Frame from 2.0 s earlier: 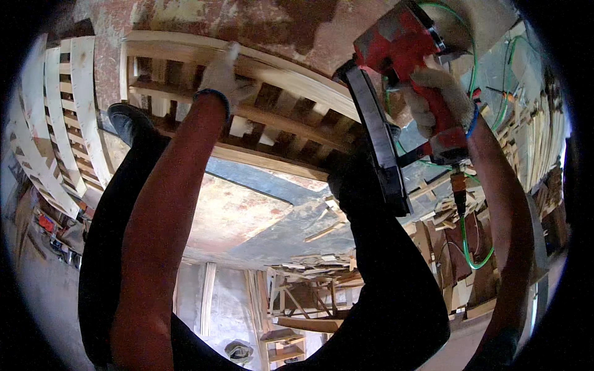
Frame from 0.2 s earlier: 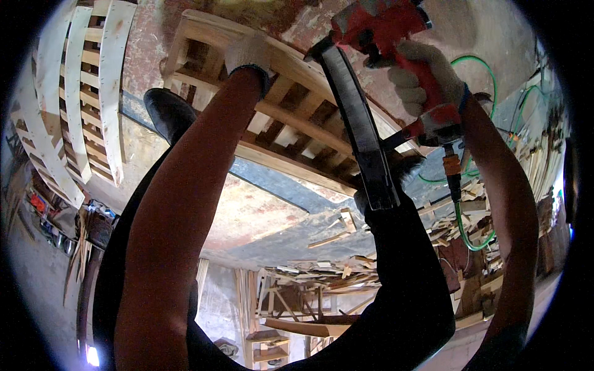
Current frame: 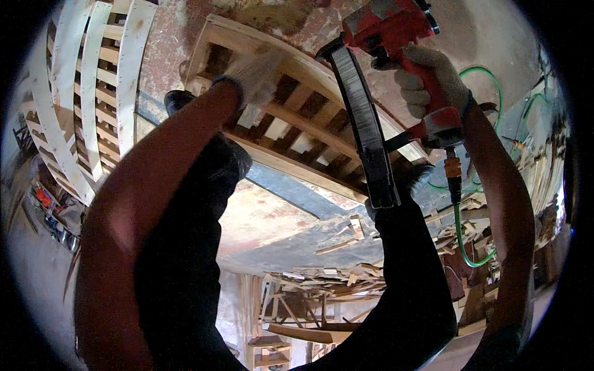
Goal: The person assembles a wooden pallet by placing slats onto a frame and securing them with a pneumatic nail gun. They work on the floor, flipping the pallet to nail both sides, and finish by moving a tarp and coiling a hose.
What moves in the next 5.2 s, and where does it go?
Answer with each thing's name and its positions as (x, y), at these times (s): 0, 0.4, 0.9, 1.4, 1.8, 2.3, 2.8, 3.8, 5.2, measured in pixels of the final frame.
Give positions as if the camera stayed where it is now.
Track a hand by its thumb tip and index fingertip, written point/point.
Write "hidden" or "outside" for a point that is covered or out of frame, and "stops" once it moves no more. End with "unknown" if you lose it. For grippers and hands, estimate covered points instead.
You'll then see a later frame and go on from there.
red pneumatic nail gun: (401, 70) (378, 54) (377, 44) (348, 23) (339, 19) (340, 24) (409, 130) (378, 138) outside
green air hose: (471, 262) (465, 242) (474, 241) (459, 229) (456, 217) (449, 236) (431, 307) (420, 321) hidden
left hand: (270, 73)/(269, 54) (199, 66)/(199, 57) (203, 67)/(203, 58) (209, 62)/(202, 59) (209, 59)/(201, 59) (212, 62)/(205, 59) (193, 79)/(191, 74) (133, 211)/(135, 207) unknown
right hand: (409, 46)/(380, 64) (385, 24)/(364, 45) (381, 19)/(359, 43) outside/(342, 22) outside/(330, 12) outside/(344, 26) (402, 139)/(405, 162) (363, 142)/(369, 141) outside

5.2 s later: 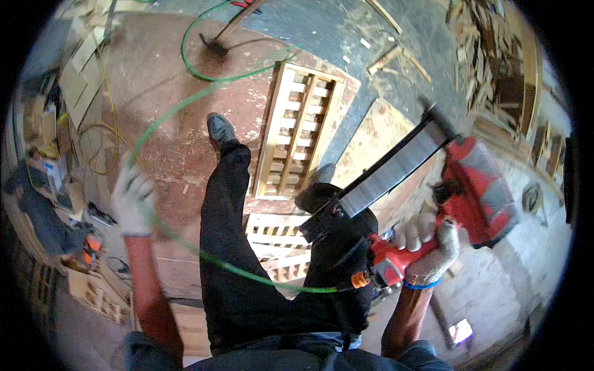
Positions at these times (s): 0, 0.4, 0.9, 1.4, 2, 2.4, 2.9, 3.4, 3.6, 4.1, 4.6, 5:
red pneumatic nail gun: (444, 209) (384, 238) (351, 255) (357, 254) (355, 254) (335, 234) (329, 219) (333, 215) (334, 211) (336, 210) (338, 203) (341, 195)
green air hose: (200, 252) (161, 320) (111, 345) (110, 367) (337, 322) (312, 301) (320, 281) (330, 277) (332, 274) (337, 275) (339, 269) (342, 263)
left hand: (135, 170)/(136, 155) (105, 218)/(108, 220) (82, 214)/(87, 207) (86, 257)/(86, 254) (294, 23)/(282, 25) (324, 118)/(309, 112) (328, 123)/(317, 120) (326, 123)/(321, 123) (325, 121)/(319, 121) stops
right hand: (451, 223)/(432, 224) (395, 246)/(384, 248) (354, 256)/(346, 263) (360, 258)/(354, 264) (360, 264)/(357, 255) (340, 236)/(335, 235) (334, 218)/(330, 218) (338, 214)/(332, 217) (338, 211)/(333, 215) (339, 210)/(334, 213) (340, 203)/(336, 204) (344, 195)/(338, 196)

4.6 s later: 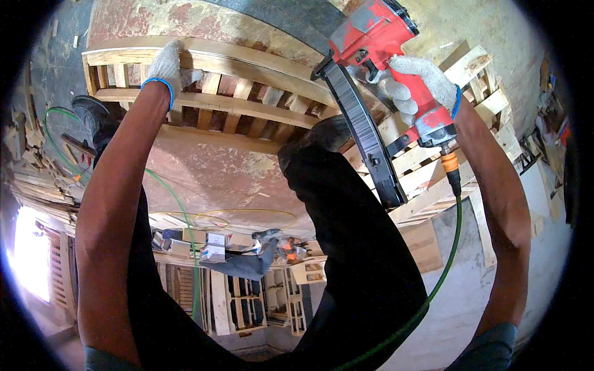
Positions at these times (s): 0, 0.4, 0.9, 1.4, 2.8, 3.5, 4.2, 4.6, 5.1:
red pneumatic nail gun: (385, 67) (362, 51) (347, 38) (293, 21) outside outside outside (139, 0) (132, 1)
green air hose: (436, 288) (434, 284) (432, 286) (411, 283) (397, 293) (376, 281) (372, 281) (350, 270) (343, 271)
left hand: (181, 42)/(186, 47) (185, 41)/(189, 47) (184, 39)/(193, 46) (137, 32)/(145, 42) (130, 35)/(137, 42) (108, 39)/(122, 48) (107, 41)/(121, 51) (106, 55)/(112, 66) (116, 79)/(121, 85)
right hand: (392, 59)/(382, 73) (369, 42)/(359, 61) (348, 26)/(341, 48) (290, 1)/(289, 27) outside/(200, 9) outside/(152, 5) outside/(144, 6) outside/(114, 11) outside/(107, 16)

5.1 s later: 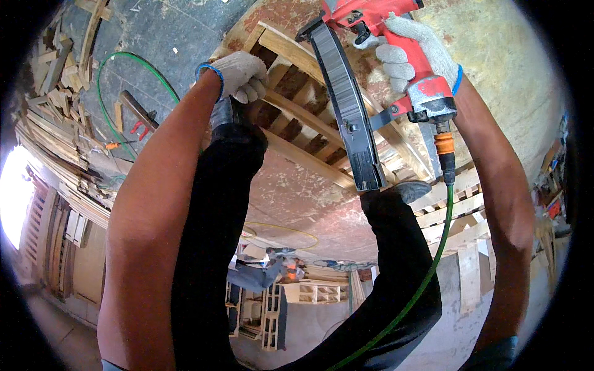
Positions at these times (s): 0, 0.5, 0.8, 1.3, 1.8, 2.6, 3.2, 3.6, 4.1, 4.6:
red pneumatic nail gun: (385, 43) (380, 40) (405, 125) (371, 232) (236, 216) (146, 167) (158, 171) (166, 174) stops
slatted wooden pallet frame: (314, 116) (314, 116) (314, 116) (314, 116) (314, 116) (314, 116) (329, 109) (314, 161) (339, 269) (400, 278)
green air hose: (425, 283) (395, 290) (289, 290) (280, 282) (152, 254) (133, 238) (178, 42) (240, 184) stops
left hand: (266, 74)/(265, 83) (240, 98)/(236, 99) (204, 127)/(199, 132) outside outside (138, 264)/(138, 260) (173, 257)/(173, 255) (161, 225)/(163, 221) (187, 268)/(190, 259) (205, 277)/(193, 270)
right hand: (387, 16)/(379, 43) (381, 19)/(371, 44) (436, 117)/(419, 125) (400, 285)/(380, 271) (263, 291)/(241, 277) (316, 182)/(329, 176) (323, 158)/(335, 159) (334, 230)/(341, 216) (331, 311)/(330, 301) (386, 320)/(381, 314)

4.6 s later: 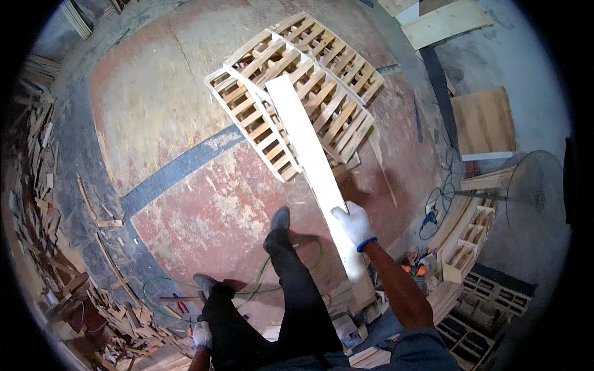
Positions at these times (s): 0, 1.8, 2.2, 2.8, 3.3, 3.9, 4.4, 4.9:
slatted wooden pallet frame: (320, 176) (309, 92) stops
left hand: (204, 323)/(203, 325) (219, 260)/(218, 257) (245, 245)/(251, 243) (188, 136)/(185, 139) (210, 208)/(203, 205) (159, 264)/(164, 265) (252, 288)/(247, 279) outside
right hand: (334, 210)/(337, 213) (301, 296)/(302, 298) (313, 297)/(303, 299) (199, 297)/(198, 297) (161, 280)/(157, 273) (177, 322)/(172, 307) (230, 331)/(222, 319) (286, 349)/(276, 339)

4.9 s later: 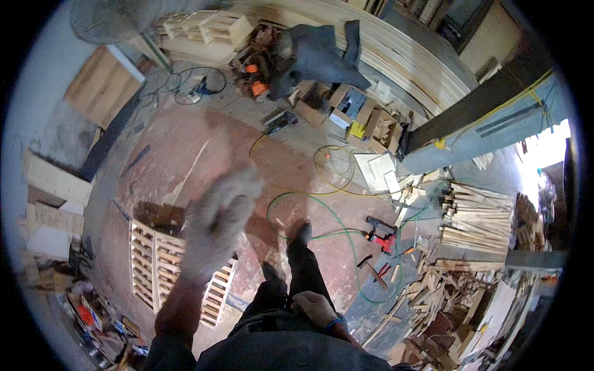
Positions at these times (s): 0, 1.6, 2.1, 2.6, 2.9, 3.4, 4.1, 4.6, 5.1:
dark gray felt tarp: (317, 58) (317, 58) (299, 65) (319, 58) (321, 63) (320, 64) (325, 36) (337, 48) (378, 13)
left hand: (246, 199)/(253, 181) (223, 188)/(228, 198) (262, 204)/(260, 210) (240, 129)/(241, 134) (263, 74)/(267, 77) (282, 50)/(280, 55) (348, 34)/(350, 35) (338, 21)/(336, 22) (355, 46)/(358, 58)
right hand: (298, 297)/(295, 301) (286, 96)/(290, 94) (296, 73)/(300, 74) (345, 25)/(348, 28) (348, 46)/(349, 49) (337, 69)/(342, 72) (326, 24)/(332, 30) (336, 25)/(336, 27) outside

